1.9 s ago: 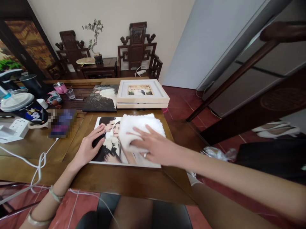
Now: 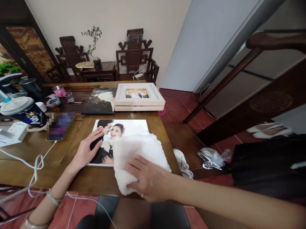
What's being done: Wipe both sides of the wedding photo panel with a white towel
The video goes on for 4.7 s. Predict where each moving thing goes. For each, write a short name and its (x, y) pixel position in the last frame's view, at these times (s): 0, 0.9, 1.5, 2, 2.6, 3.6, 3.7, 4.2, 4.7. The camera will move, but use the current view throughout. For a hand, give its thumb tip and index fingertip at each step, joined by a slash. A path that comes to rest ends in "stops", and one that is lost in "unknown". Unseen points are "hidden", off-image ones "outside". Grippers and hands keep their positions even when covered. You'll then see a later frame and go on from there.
white towel: (140, 162) (135, 163) (142, 144) (133, 128) (125, 158) (126, 140) (125, 130) (119, 123) (140, 164)
right hand: (134, 189)/(130, 186) (136, 189)/(120, 184) (143, 164)/(131, 164) (130, 141)/(120, 138) (120, 182)/(107, 177) (126, 158)/(115, 156) (120, 141)/(112, 141) (117, 130)/(111, 131) (145, 190)/(128, 188)

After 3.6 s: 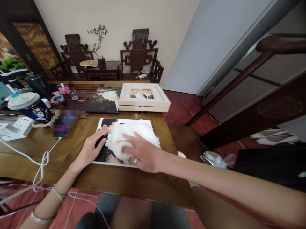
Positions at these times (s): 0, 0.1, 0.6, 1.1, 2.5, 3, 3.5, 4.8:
white towel: (132, 139) (132, 129) (126, 122) (146, 164) (152, 130) (154, 136) (157, 131) (150, 120)
right hand: (133, 158)/(121, 155) (127, 140)/(119, 140) (124, 129)/(117, 130) (152, 190)/(135, 187) (152, 143)/(142, 141) (154, 149)/(144, 148) (156, 139)/(148, 139) (147, 130)/(138, 129)

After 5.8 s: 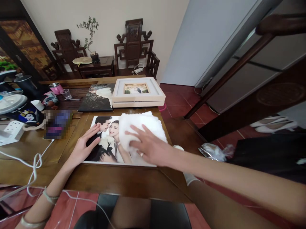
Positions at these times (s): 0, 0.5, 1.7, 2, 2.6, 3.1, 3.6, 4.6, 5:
white towel: (142, 132) (136, 134) (125, 121) (121, 160) (129, 127) (122, 165) (108, 120) (134, 149) (141, 132)
left hand: (102, 138)/(103, 127) (100, 137)/(103, 127) (98, 138)/(102, 128) (98, 138)/(102, 127) (94, 137)/(98, 126) (95, 138)/(98, 126) (98, 139)/(100, 131) stops
right hand: (141, 152)/(130, 149) (136, 153)/(124, 150) (117, 135)/(108, 131) (113, 193)/(101, 185) (121, 141)/(112, 138) (125, 191)/(112, 189) (102, 126)/(95, 128) (135, 175)/(122, 172) (139, 152)/(129, 149)

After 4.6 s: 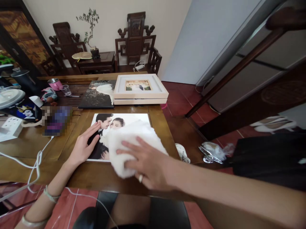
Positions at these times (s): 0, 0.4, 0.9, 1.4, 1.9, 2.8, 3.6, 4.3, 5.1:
white towel: (136, 148) (143, 130) (139, 121) (143, 158) (143, 114) (141, 120) (143, 118) (128, 137) (128, 142)
right hand: (138, 174)/(124, 170) (142, 150)/(131, 147) (138, 137)/(129, 135) (146, 186)/(134, 183) (141, 125)/(133, 124) (139, 132)/(132, 130) (141, 131)/(133, 128) (131, 160)/(119, 156) (123, 167)/(112, 160)

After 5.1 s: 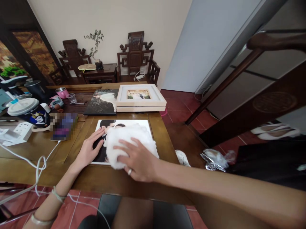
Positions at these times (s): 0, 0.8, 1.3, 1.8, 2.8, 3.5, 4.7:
white towel: (131, 146) (125, 158) (115, 121) (140, 121) (132, 125) (141, 121) (141, 135)
left hand: (105, 140)/(107, 131) (99, 138)/(103, 128) (104, 140)/(107, 132) (103, 140)/(107, 131) (105, 140)/(107, 131) stops
right hand: (126, 168)/(117, 162) (123, 183)/(112, 179) (110, 125)/(105, 127) (138, 125)/(133, 127) (127, 136)/(120, 135) (140, 130)/(135, 132) (138, 151)/(130, 150)

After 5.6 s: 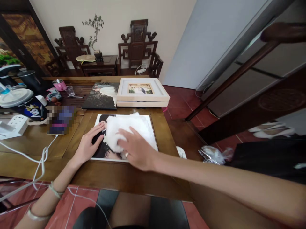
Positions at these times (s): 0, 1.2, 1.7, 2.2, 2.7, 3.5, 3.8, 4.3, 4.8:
white towel: (130, 134) (127, 141) (113, 134) (129, 137) (113, 116) (127, 142) (123, 120) (125, 138) (130, 132)
left hand: (105, 135)/(108, 126) (102, 135)/(106, 127) (91, 132)/(95, 119) (104, 136)/(107, 127) (104, 137)/(105, 124) (102, 134)/(105, 123) stops
right hand: (126, 152)/(117, 148) (123, 162)/(117, 158) (106, 153)/(99, 148) (127, 155)/(119, 151) (108, 118)/(107, 121) (120, 163)/(111, 158) (115, 131)/(110, 127) (120, 158)/(111, 153) (125, 152)/(117, 147)

